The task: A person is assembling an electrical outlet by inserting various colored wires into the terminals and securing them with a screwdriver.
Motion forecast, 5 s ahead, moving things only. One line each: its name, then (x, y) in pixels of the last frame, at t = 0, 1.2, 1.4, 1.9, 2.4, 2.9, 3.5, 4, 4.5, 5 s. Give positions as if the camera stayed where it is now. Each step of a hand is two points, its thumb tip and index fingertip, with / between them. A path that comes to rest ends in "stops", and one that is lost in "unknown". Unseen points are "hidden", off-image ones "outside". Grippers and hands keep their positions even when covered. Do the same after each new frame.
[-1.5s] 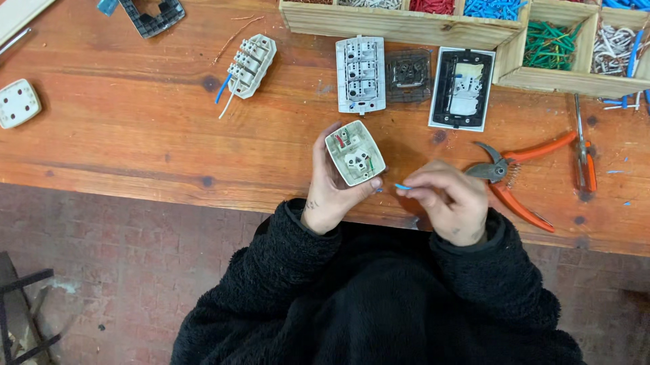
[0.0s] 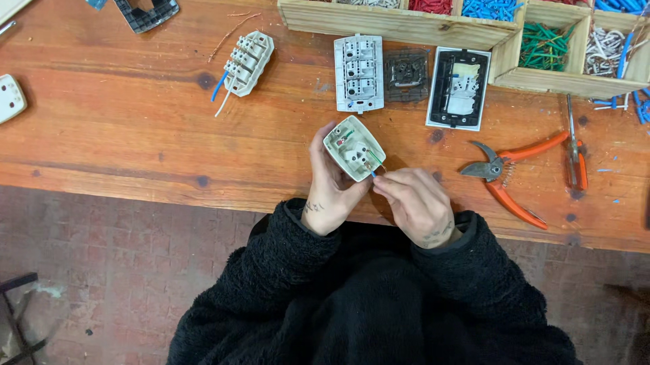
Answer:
short blue wire with stripped end: (373, 173) (375, 172) (380, 177) (394, 195) (403, 213) (409, 220) (413, 218) (406, 223) (419, 205) (404, 216)
left hand: (371, 177)/(331, 124) (370, 179)/(331, 126) (371, 177)/(328, 128) (377, 203)/(366, 179) (398, 214)/(394, 205) (405, 221)/(396, 227) (406, 216)/(399, 228) (395, 218)/(390, 225) (404, 216)/(402, 213) (396, 213)/(399, 222)
right hand: (377, 184)/(374, 179) (379, 181)/(376, 176) (379, 178)/(381, 172) (401, 199)/(401, 192) (409, 212)/(406, 208) (416, 218)/(412, 211) (419, 219)/(413, 219) (429, 242)/(416, 230) (405, 204)/(401, 206) (417, 216)/(404, 214)

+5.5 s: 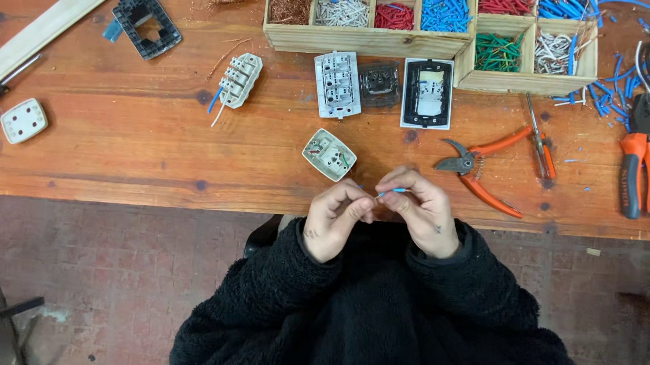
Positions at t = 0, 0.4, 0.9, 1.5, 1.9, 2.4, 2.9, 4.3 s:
white outlet box with red and green wires: (329, 155) (329, 155) (329, 155) (329, 155) (329, 155) (329, 155) (329, 155) (349, 166)
left hand: (369, 199)/(374, 207) (354, 190)/(368, 192) (380, 204)/(381, 201) (373, 218)/(376, 219) (375, 204)/(370, 199) (373, 196)/(374, 195) (378, 208)/(373, 188) (366, 193)/(338, 148)
right hand: (386, 192)/(380, 189) (395, 191)/(386, 188) (393, 192)/(383, 189) (383, 201)/(374, 204) (386, 197)/(382, 200) (386, 194)/(381, 192) (398, 192)/(388, 187) (410, 189)/(409, 182)

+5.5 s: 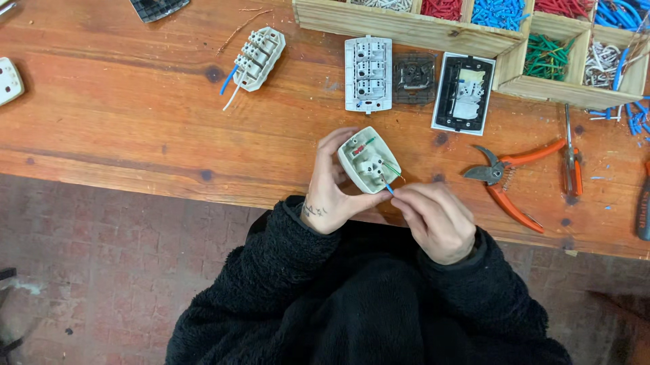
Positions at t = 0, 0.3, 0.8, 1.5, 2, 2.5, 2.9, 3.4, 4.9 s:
white outlet box with red and green wires: (370, 160) (366, 159) (367, 159) (367, 162) (352, 149) (360, 152) (359, 151) (359, 150) (356, 171)
short blue wire with stripped end: (389, 189) (383, 188) (385, 187) (392, 186) (414, 191) (411, 189) (421, 180) (421, 164) hidden
orange-handled shears: (498, 172) (498, 172) (498, 172) (498, 172) (498, 172) (498, 172) (498, 172) (502, 172) (406, 189)
left hand: (391, 197)/(351, 133) (385, 189)/(345, 132) (386, 190)/(346, 132) (386, 187)/(345, 139) (362, 180)/(340, 138) (373, 193)/(340, 135) (377, 193)/(338, 123) (371, 187)/(343, 131) (380, 185)/(328, 158)
right hand: (395, 194)/(397, 191) (389, 198)/(388, 192) (391, 197)/(390, 196) (392, 186)/(395, 182) (409, 191)/(410, 182) (412, 190)/(413, 181) (423, 182)/(431, 179) (497, 187)/(511, 165) (395, 213)/(415, 152)

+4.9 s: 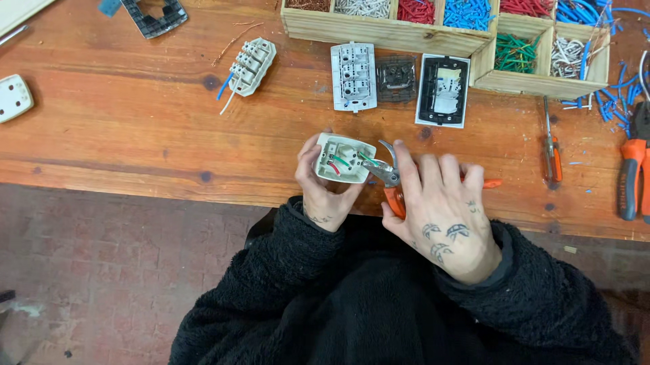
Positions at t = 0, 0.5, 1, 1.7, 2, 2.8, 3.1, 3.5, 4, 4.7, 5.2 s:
orange-handled shears: (395, 178) (392, 176) (390, 178) (391, 177) (390, 178) (391, 177) (389, 175) (391, 183) (398, 171) (387, 170) (385, 170)
right hand: (385, 200)/(399, 141) (384, 200)/(395, 141) (382, 200)/(393, 143) (383, 201)/(394, 142) (384, 199)/(395, 143) (386, 196)/(392, 143) (386, 197)/(389, 142) (386, 208)/(395, 147) (393, 195)/(396, 129) (386, 195)/(389, 128) (385, 194)/(388, 129)

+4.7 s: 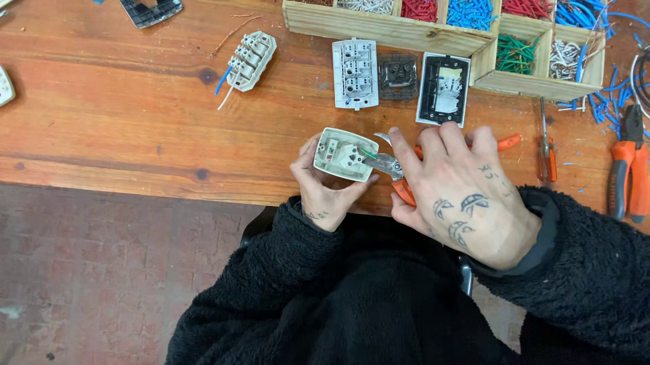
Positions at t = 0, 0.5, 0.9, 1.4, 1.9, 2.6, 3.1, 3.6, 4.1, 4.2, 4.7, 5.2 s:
white outlet box with red and green wires: (345, 155) (346, 156) (341, 158) (344, 158) (347, 154) (353, 156) (356, 160) (358, 163) (361, 163) stops
short blue wire with stripped end: hidden hidden hidden hidden hidden (407, 155) (403, 163) (414, 174) (429, 189) (426, 185) (404, 185) (388, 178)
orange-handled shears: (400, 169) (398, 169) (393, 169) (401, 171) (448, 165) (475, 147) (472, 141) stops
left hand: (375, 178)/(318, 148) (376, 180)/(319, 149) (371, 176)/(313, 159) (371, 174)/(314, 154) (372, 181)/(325, 148) (367, 185)/(332, 151) (371, 195)/(331, 150) (373, 202)/(333, 153) (376, 200)/(337, 153) (377, 202)/(338, 151) (381, 204)/(336, 150) (385, 204)/(336, 151)
right hand: (392, 193)/(397, 126) (391, 193)/(395, 127) (388, 191)/(386, 133) (385, 198)/(390, 143) (425, 198)/(435, 125) (457, 164)/(470, 116) (408, 162)/(413, 153) (426, 166)/(430, 156) (436, 198)/(432, 188) (427, 207)/(429, 183) (404, 187)/(403, 179) (394, 183)/(392, 178)

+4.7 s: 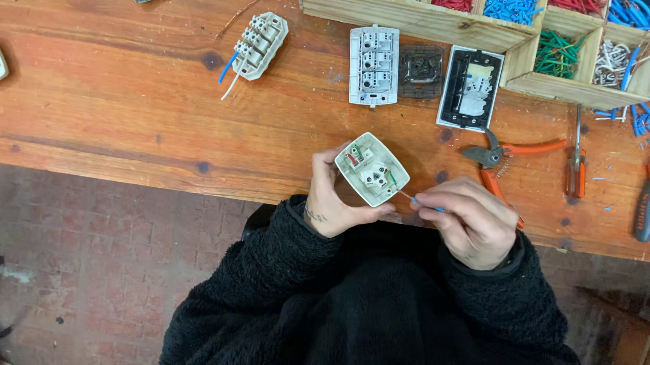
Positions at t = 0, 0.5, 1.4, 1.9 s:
short blue wire with stripped end: (417, 202) (400, 193) (394, 184) (392, 186)
right hand: (419, 207)/(418, 196) (407, 202)/(405, 194) (414, 206)/(400, 191) (407, 200)/(396, 193)

